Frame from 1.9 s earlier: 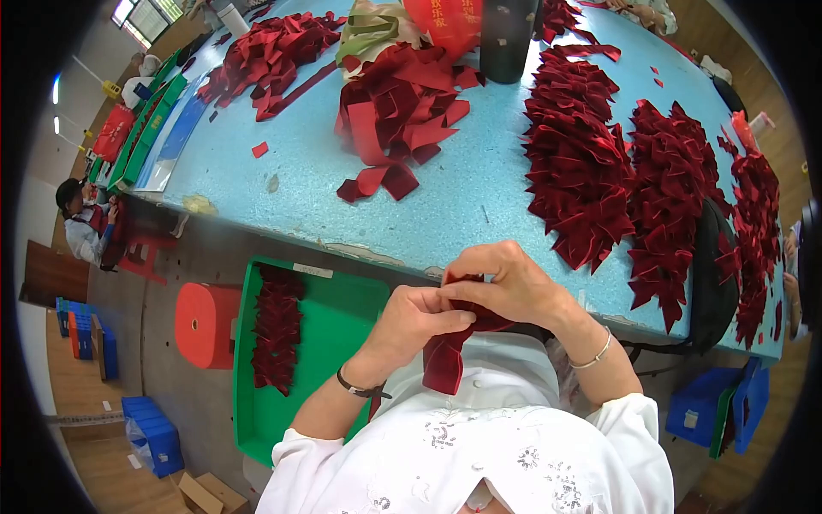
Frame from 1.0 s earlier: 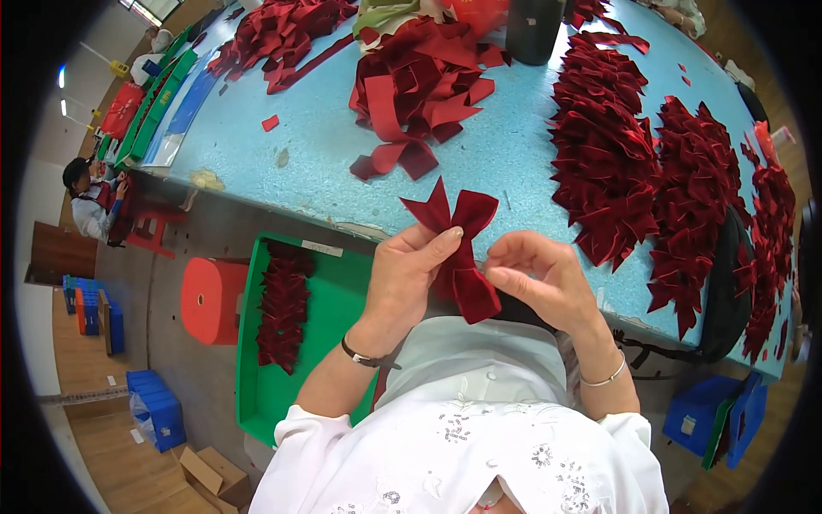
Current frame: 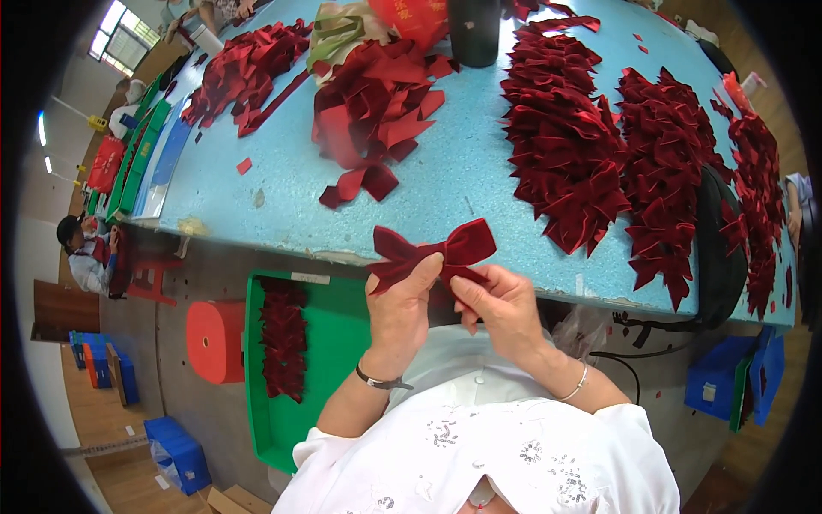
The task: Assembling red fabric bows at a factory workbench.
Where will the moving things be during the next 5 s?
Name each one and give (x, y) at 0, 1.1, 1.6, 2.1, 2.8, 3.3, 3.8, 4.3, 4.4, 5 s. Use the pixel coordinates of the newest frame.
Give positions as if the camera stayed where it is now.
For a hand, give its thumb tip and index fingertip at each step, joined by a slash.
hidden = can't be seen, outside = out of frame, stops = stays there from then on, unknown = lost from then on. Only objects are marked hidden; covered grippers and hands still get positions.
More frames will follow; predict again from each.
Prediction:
dark red velvet bow: (437, 254) (417, 284) (425, 285) (423, 285) (403, 279) (413, 310) (447, 278) (441, 293) stops
left hand: (435, 264)/(428, 254) (417, 286)/(408, 268) (425, 296)/(420, 267) (416, 290)/(418, 274) (392, 280)/(397, 271) (408, 313)/(414, 293) (398, 284)/(404, 259) (425, 299)/(424, 276) (421, 300)/(418, 277) (416, 282)/(415, 269)
right hand: (457, 284)/(453, 280) (463, 289)/(463, 271) (466, 288)/(470, 281) (462, 283)/(463, 278) (429, 318)/(422, 305) (456, 281)/(456, 258) (469, 264)/(470, 262) (460, 275)/(463, 257) (464, 275)/(469, 251) (463, 278)/(466, 267)

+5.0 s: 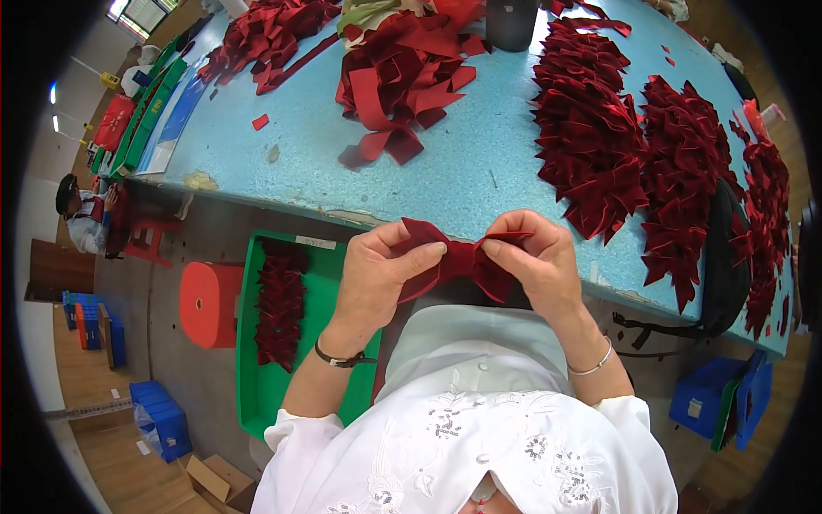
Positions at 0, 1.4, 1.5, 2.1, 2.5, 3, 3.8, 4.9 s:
dark red velvet bow: (460, 258) (450, 266) (451, 264) (465, 264) (445, 245) (441, 279) (442, 287) (419, 267)
left hand: (438, 248)/(438, 235) (409, 236)/(418, 233) (405, 237)/(416, 235) (365, 217)/(367, 203) (429, 265)/(431, 242) (448, 281)/(449, 271) (447, 292)/(452, 281) (413, 258)/(416, 251)
right hand: (486, 250)/(489, 239) (499, 234)/(489, 236) (519, 229)/(507, 227) (481, 270)/(482, 255) (462, 262)/(464, 246) (447, 252)/(449, 237) (456, 233)/(452, 234) (460, 279)/(459, 281)

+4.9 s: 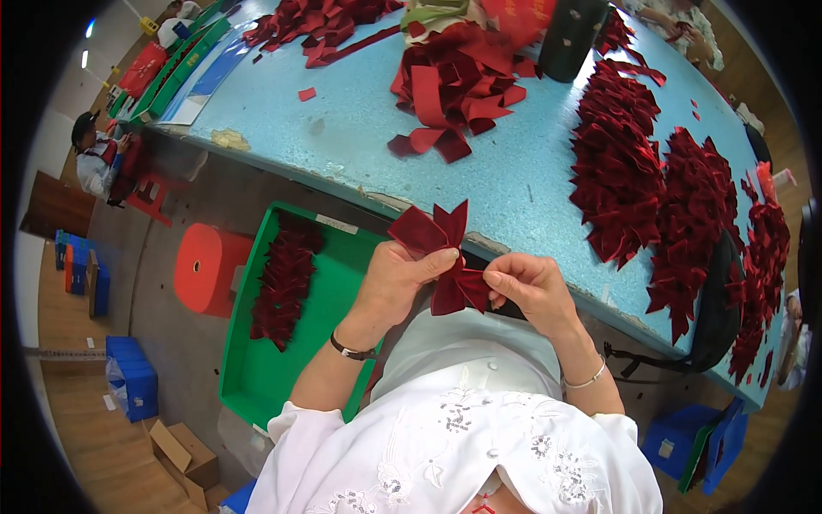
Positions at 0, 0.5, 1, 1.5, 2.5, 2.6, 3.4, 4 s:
dark red velvet bow: (452, 261) (462, 273) (466, 259) (496, 244) (482, 238) (479, 235) (476, 219) (479, 228)
left hand: (451, 250)/(453, 246) (465, 272)/(470, 257) (465, 243)/(466, 227) (468, 267)/(471, 249) (489, 248)/(488, 229) (486, 242)/(484, 225) (470, 210)/(463, 201) (480, 223)/(470, 213)
right hand: (489, 278)/(486, 281) (474, 252)/(468, 250) (471, 267)/(462, 253) (490, 256)/(485, 231) (491, 269)/(485, 242) (493, 266)/(487, 241) (496, 269)/(498, 261) (497, 265)/(493, 262)

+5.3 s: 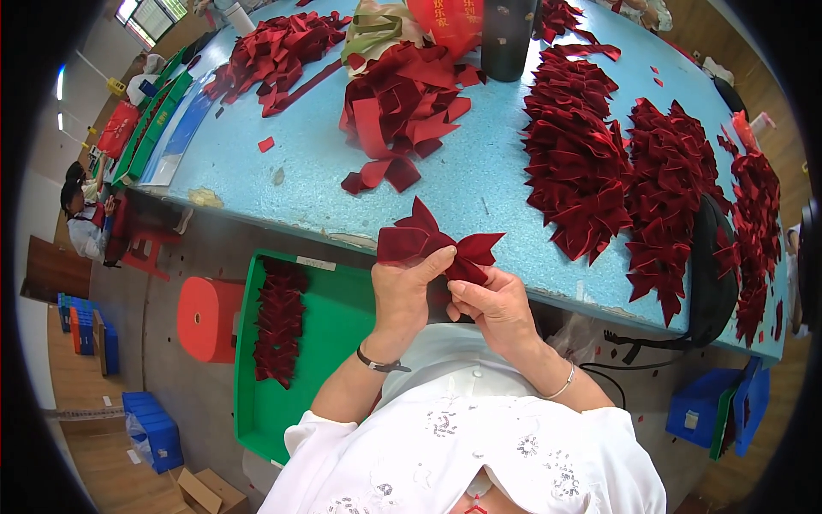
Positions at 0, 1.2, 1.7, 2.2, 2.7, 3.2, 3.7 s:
dark red velvet bow: (446, 251) (440, 240) (441, 241) (444, 237) (449, 240) (448, 243) (367, 265)
left hand: (448, 252)/(434, 240) (440, 242)/(426, 229) (442, 242)/(428, 230) (442, 236)/(430, 226) (445, 238)/(434, 228) (448, 250)/(439, 234) (353, 269)/(356, 260)
right hand: (456, 284)/(451, 277) (474, 284)/(472, 283) (460, 283)/(461, 293) (478, 286)/(479, 291) (477, 277)/(476, 270) (491, 262)/(493, 250) (499, 261)/(492, 261)

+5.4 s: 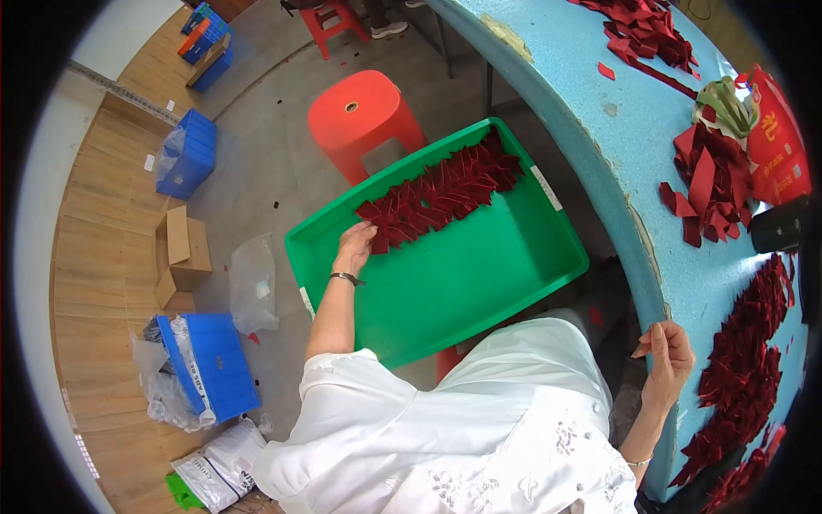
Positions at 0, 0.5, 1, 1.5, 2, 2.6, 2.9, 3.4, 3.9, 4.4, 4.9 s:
dark red velvet bow: (374, 225) (376, 226) (380, 227) (407, 221) stops
red velvet ribbon strip: hidden hidden hidden hidden hidden (724, 128) (771, 130) (771, 308) (744, 73) (801, 297) (720, 343)
left hand: (375, 228)/(370, 220) (377, 229)/(372, 223) (374, 226)/(367, 222) (368, 212)/(363, 211) (696, 221)/(702, 208) (731, 131)/(726, 129) unknown

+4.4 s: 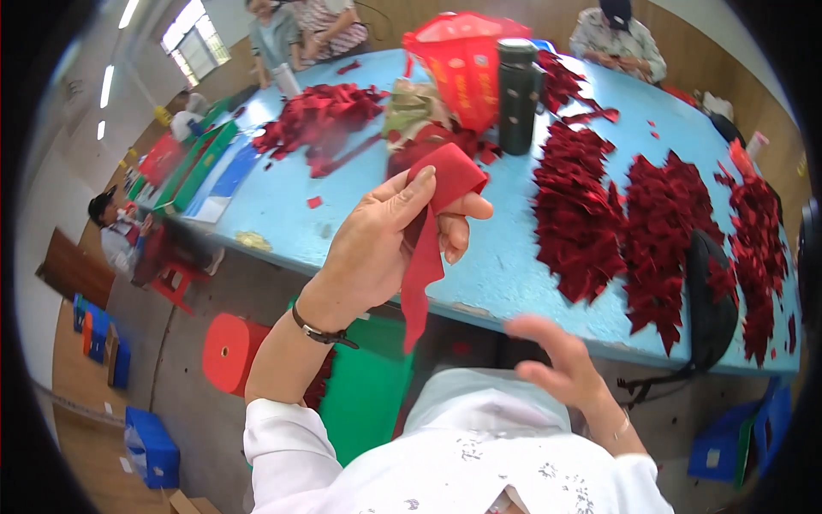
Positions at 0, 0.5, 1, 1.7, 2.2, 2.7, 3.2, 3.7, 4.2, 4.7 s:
red velvet ribbon strip: (443, 186) (495, 279) (523, 319) (488, 305) (497, 338) (477, 307) (508, 310) (507, 316) (497, 304) (498, 298)
left hand: (427, 170)/(466, 190) (461, 224)/(478, 228) (522, 354)/(538, 323) (460, 262)/(475, 265) (497, 331)/(508, 300) (479, 313)/(490, 316) (490, 295)/(494, 281) (495, 305)/(503, 290) (487, 278)/(495, 268) (486, 268)/(492, 255)
right hand: (515, 372)/(512, 331) (536, 335)/(530, 343) (575, 307)/(561, 311) (509, 348)/(506, 348) (512, 363)/(515, 355) (492, 292)/(495, 285) (515, 319)/(510, 308) (520, 313)/(509, 305) (505, 308)/(502, 301) (501, 297)/(498, 295)

